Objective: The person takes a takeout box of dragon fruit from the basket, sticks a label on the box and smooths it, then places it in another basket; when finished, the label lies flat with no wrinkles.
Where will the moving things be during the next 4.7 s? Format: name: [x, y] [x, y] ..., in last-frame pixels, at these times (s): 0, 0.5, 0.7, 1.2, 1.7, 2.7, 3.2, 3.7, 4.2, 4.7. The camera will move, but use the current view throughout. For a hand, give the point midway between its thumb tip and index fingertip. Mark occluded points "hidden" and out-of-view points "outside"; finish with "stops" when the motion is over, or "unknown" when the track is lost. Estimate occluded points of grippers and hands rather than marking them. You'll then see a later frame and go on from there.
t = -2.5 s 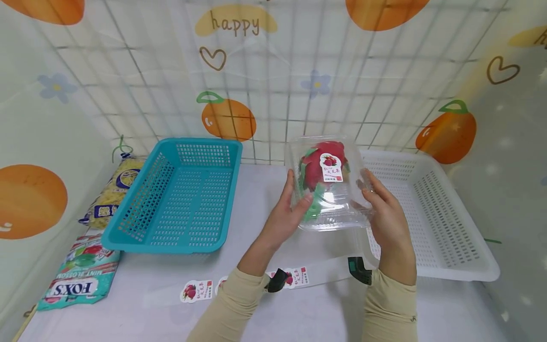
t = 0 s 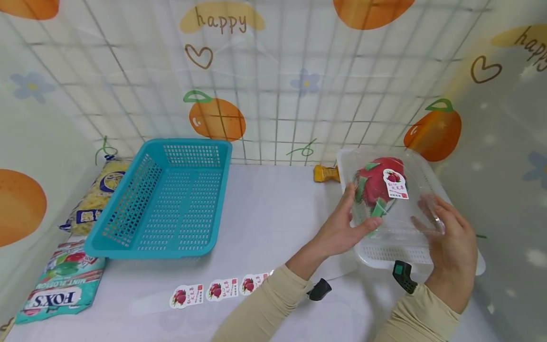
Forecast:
left hand: [363, 198] [366, 201] [367, 202] [374, 200] [374, 204] [379, 207] [379, 213] [382, 216] [379, 220] [379, 223]
right hand: [432, 194] [438, 197] [438, 198] [437, 200] [439, 203] [434, 206] [437, 209] [434, 210] [428, 213] [424, 214]

